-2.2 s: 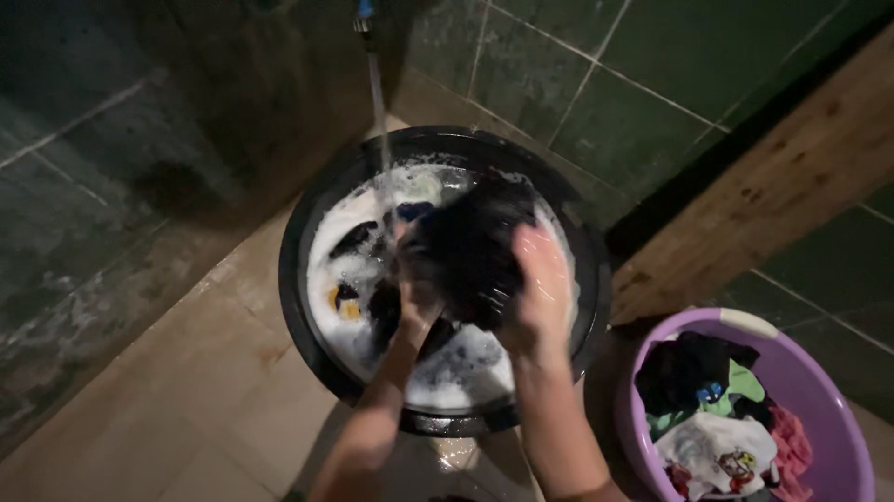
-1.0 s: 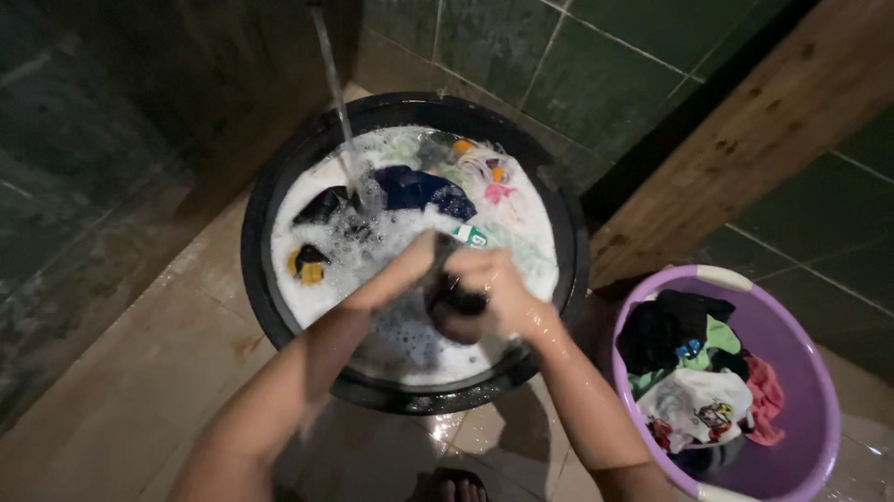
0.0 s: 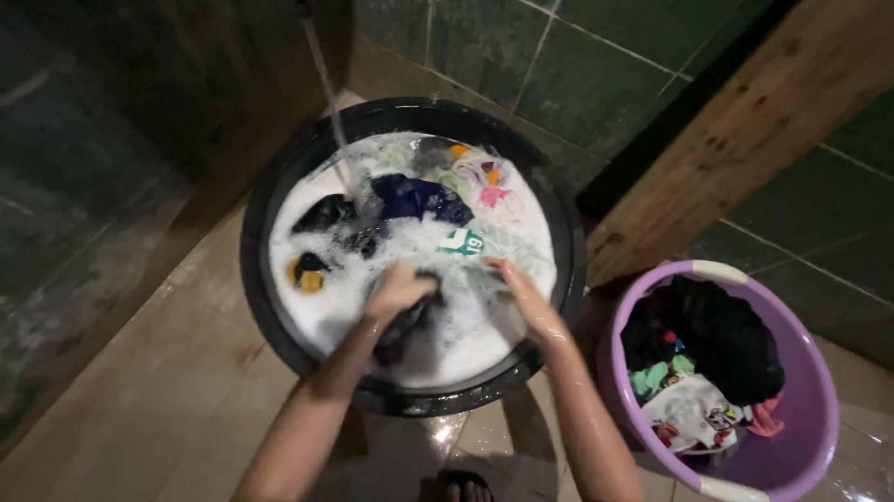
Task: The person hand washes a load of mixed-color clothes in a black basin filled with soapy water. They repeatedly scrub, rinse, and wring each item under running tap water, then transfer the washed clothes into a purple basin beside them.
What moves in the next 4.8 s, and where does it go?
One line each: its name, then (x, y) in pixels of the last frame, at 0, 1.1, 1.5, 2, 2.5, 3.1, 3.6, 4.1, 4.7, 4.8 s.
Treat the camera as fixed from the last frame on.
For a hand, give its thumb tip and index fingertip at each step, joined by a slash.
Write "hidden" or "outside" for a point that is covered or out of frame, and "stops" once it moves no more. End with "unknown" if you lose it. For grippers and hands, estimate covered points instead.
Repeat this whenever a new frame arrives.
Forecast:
small dark garment: (405, 323) (405, 234) (423, 213) (447, 183) (468, 205) (714, 338) stops
pale green striped garment: (508, 251) (508, 251) (508, 251) (508, 251) (508, 251) (508, 251) (480, 275) (451, 274) (413, 233) (413, 234)
left hand: (435, 289)/(430, 268) (386, 224)/(378, 222) (404, 280)/(396, 273) (440, 142)/(404, 114) (456, 187)/(456, 192) (499, 294)/(486, 260) (477, 234)/(467, 234) (393, 221)/(408, 227) (405, 264)/(389, 249) (410, 277)/(396, 264)
right hand: (508, 264)/(489, 260) (422, 225)/(434, 208) (401, 265)/(413, 257) (488, 182)/(459, 163) (489, 191)/(476, 194) (722, 296)/(765, 295) (542, 233)/(516, 225) (395, 265)/(406, 255) (414, 258)/(416, 237) (412, 267)/(414, 249)

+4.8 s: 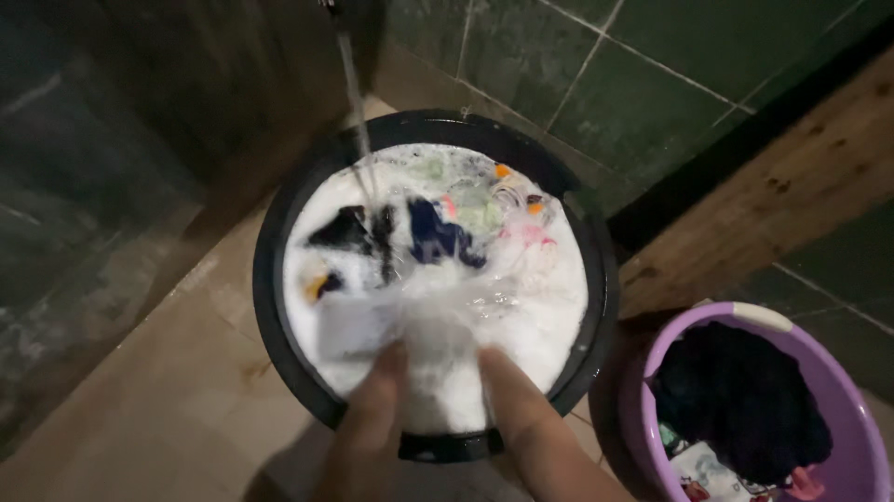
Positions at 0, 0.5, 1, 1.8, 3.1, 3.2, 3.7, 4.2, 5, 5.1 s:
pale green striped garment: (438, 272) (450, 300) (431, 311) (452, 286) (423, 282) (427, 283) (453, 290) (465, 274) (503, 336) (552, 331)
left hand: (427, 306)/(413, 290) (438, 283)/(431, 259) (406, 273)/(394, 264) (449, 258)/(440, 256) (425, 302)/(399, 265) (429, 310)/(405, 275) (442, 319)/(446, 266) (483, 267)/(480, 221) (501, 290)/(505, 290) (500, 304)/(496, 297)
right hand: (429, 296)/(432, 276) (460, 263)/(463, 229) (486, 274)/(505, 244) (478, 245)/(474, 240) (416, 291)/(422, 272) (419, 292)/(426, 276) (451, 239)/(455, 227) (504, 241)/(467, 242) (488, 314)/(493, 314) (563, 304)/(571, 304)

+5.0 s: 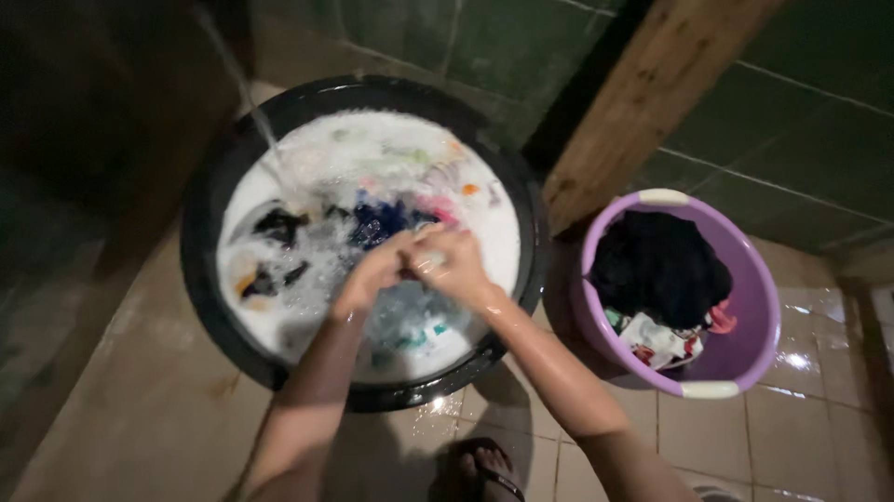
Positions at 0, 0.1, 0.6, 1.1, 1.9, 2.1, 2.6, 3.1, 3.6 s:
pale green striped garment: (426, 257) (471, 245) (676, 254) stops
teal jersey with white numbers: (412, 328) (412, 328) (425, 276) (383, 202) (376, 218) (377, 207) (380, 155) (367, 202) (543, 199)
left hand: (429, 232)/(435, 233) (435, 247)/(431, 244) (429, 301)/(417, 294) (386, 159)/(396, 151) (355, 255)/(346, 241) (376, 256)/(368, 250) (355, 128)/(355, 127) (349, 164)/(362, 166) (427, 195)/(410, 165)
right hand: (413, 246)/(418, 246) (474, 220)/(483, 219) (685, 211)/(741, 209) (412, 248)/(404, 216) (362, 250)/(378, 215) (367, 237)/(382, 218) (438, 169)/(408, 156) (376, 173)/(382, 173) (598, 176)/(599, 170)

